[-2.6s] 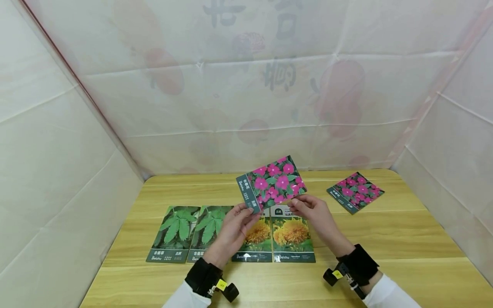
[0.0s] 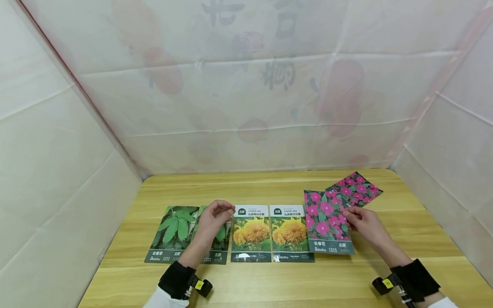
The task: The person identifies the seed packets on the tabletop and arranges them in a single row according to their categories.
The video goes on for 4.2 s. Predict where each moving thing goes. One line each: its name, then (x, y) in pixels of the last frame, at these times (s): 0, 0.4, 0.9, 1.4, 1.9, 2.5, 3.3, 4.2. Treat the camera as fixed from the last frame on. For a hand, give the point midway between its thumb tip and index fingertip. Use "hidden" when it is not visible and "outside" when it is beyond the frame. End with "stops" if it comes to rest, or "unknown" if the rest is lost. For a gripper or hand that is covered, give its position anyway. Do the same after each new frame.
pink flower seed packet: (327, 222) (331, 228) stops
right hand: (344, 214) (347, 220) (347, 222) (349, 226) (373, 202) (370, 195) (374, 191) (383, 173)

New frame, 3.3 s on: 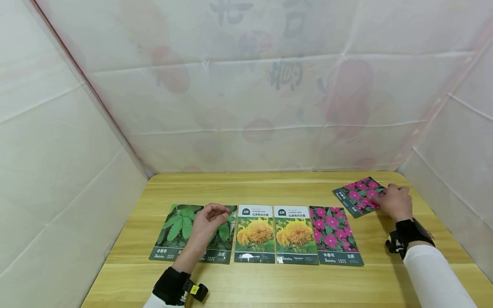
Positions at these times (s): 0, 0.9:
pink flower seed packet: (362, 196) (363, 186)
right hand: (381, 194) (390, 175)

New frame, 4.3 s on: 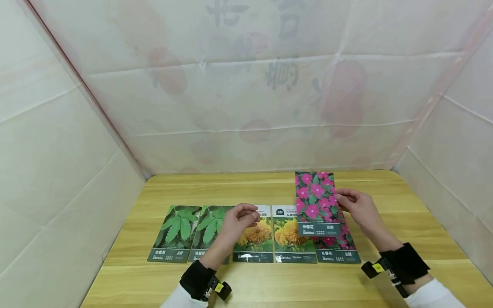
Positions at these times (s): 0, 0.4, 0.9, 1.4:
pink flower seed packet: (317, 204) (344, 209) (365, 225) (372, 230)
left hand: (254, 214) (246, 211) (240, 210) (235, 211)
right hand: (335, 195) (362, 201) (382, 214) (390, 220)

